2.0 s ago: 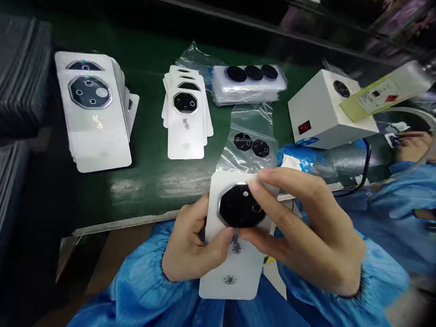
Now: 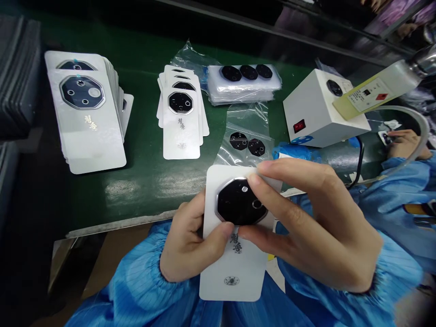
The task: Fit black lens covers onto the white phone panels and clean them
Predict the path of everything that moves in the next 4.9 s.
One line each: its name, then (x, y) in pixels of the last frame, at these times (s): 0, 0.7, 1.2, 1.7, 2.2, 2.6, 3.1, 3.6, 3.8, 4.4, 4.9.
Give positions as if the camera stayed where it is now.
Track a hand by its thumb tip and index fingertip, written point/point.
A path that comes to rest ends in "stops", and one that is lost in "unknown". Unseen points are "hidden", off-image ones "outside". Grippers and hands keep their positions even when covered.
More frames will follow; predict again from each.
white phone panel with black lens cover: (237, 234) (240, 236) (236, 234) (245, 240) (240, 239) (240, 239) (242, 232) (244, 228) (238, 227) (212, 235) (189, 148)
white phone panel: (89, 121) (89, 121) (89, 121) (89, 121) (89, 121) (89, 121) (89, 121) (89, 121) (89, 121) (89, 121) outside
left hand: (233, 222)/(246, 199) (236, 229)/(250, 204) (231, 224)/(247, 198) (238, 236)/(258, 222) (232, 219)/(240, 202) (234, 213)/(238, 195) (236, 207)/(242, 193) (239, 212)/(239, 216) (239, 212)/(234, 219) (190, 192)/(186, 214) (125, 151)/(94, 124)
right hand: (245, 226)/(246, 190) (250, 232)/(254, 187) (249, 231)/(260, 179) (262, 210)/(272, 219) (279, 186)/(275, 205) (262, 197)/(274, 209) (258, 204)/(260, 212) (250, 211)/(256, 221) (243, 212)/(255, 220) (209, 218)/(214, 226) (188, 128)/(192, 130)

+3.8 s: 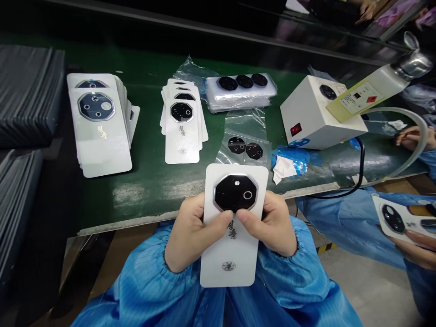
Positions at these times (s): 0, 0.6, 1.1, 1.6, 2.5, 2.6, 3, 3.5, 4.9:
white phone panel with black lens cover: (232, 225) (210, 229) (191, 153) (182, 137) stops
white phone panel: (101, 132) (101, 132) (97, 133) (102, 133) (122, 141) (175, 159) (216, 205) (224, 209) (234, 207)
white phone panel: hidden hidden hidden hidden (112, 133) (122, 147) stops
blue protective film: (96, 106) (96, 106) (96, 106) (89, 104) (115, 104) (181, 125) (215, 170) (227, 175) (247, 183)
left hand: (232, 211)/(228, 217) (187, 192)/(184, 213) (130, 156)/(105, 133) (118, 154)/(104, 132) (146, 184)/(158, 161) (176, 197)/(197, 178) (208, 188)/(197, 163) (220, 192)/(211, 163) (231, 199)/(239, 172)
right hand: (235, 210)/(248, 219) (203, 215)/(209, 224) (187, 134)/(191, 136) (189, 148)/(188, 142) (169, 149)/(172, 139) (191, 129)/(191, 115) (227, 170)/(227, 148) (236, 187)/(225, 172) (268, 167)/(266, 172)

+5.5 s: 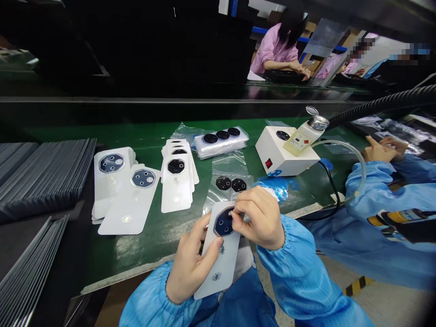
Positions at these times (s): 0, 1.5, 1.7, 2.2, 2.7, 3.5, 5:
white phone panel: (219, 249) (220, 246) (220, 245) (242, 267) (337, 281) (363, 292) (215, 248)
blue protective film: (225, 222) (229, 231) (230, 234) (276, 177) (273, 181) (274, 181) hidden
white cleaning wipe: (270, 192) (270, 192) (270, 192) (270, 192) (270, 192) (270, 192) (268, 201)
left hand: (219, 236)/(219, 213) (219, 226)/(215, 204) (220, 223)/(215, 204) (250, 244)/(246, 222) (349, 260)/(335, 228) (381, 263)/(375, 248) (215, 226)/(195, 195)
right hand: (233, 208)/(235, 215) (240, 235)/(244, 238) (243, 240)/(247, 241) (285, 174)/(282, 171) (278, 178)/(283, 175) (278, 179)/(282, 175) (259, 187)/(263, 188)

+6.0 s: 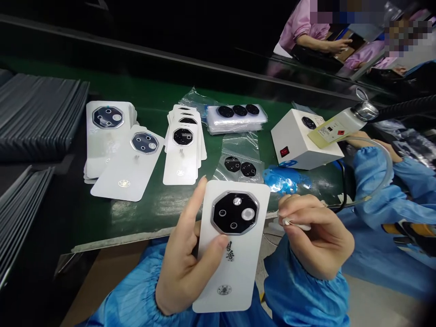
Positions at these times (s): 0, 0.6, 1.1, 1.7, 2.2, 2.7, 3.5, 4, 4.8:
white phone panel: (230, 247) (231, 237) (229, 221) (231, 218) (231, 253) (231, 239) (232, 255) (231, 260) (229, 259)
white cleaning wipe: (294, 224) (261, 235) (248, 231) (246, 230) (283, 253) (263, 245) hidden hidden (285, 254)
left hand: (223, 230)/(202, 178) (225, 230)/(207, 183) (223, 230)/(212, 187) (223, 229)/(222, 190) (227, 236)/(208, 179) (224, 237)/(209, 186) (228, 246)/(213, 184) (229, 244)/(211, 182) (224, 238)/(209, 180)
right hand: (283, 225)/(290, 221) (252, 229)/(250, 232) (238, 216)/(233, 224) (239, 215)/(230, 224) (259, 236)/(262, 245) (246, 228)/(244, 233) unknown

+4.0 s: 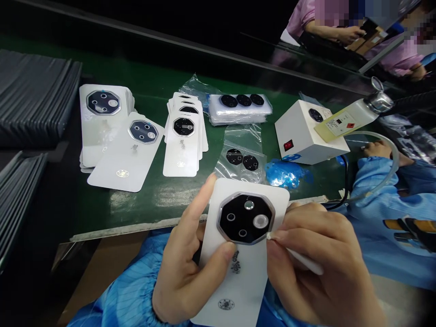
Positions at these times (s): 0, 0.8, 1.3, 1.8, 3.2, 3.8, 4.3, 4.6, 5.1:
white phone panel: (236, 254) (234, 253) (236, 249) (234, 245) (235, 247) (234, 247) (232, 230) (234, 220) (240, 209)
white cleaning wipe: hidden (290, 247) (290, 246) (286, 244) (283, 252) (284, 251) (270, 242) (260, 237) (258, 231)
left hand: (233, 238)/(215, 172) (228, 231)/(212, 170) (227, 235)/(213, 170) (225, 231)/(210, 169) (224, 237)/(213, 173) (223, 239)/(212, 178) (224, 236)/(210, 182) (226, 234)/(224, 182) (225, 231)/(231, 187)

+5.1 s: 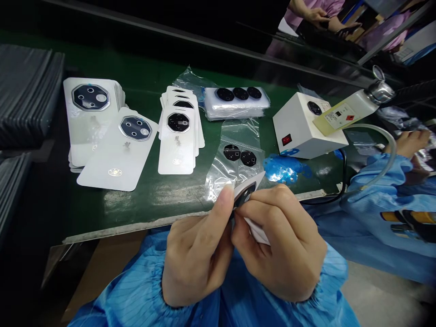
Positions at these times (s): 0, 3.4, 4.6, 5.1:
white phone panel: (237, 207) (211, 261) hidden hidden
left hand: (222, 229)/(226, 185) (213, 235)/(174, 177) unknown
right hand: (243, 213)/(235, 221) (247, 162)/(251, 154) (249, 163)/(253, 149) (250, 164)/(252, 148)

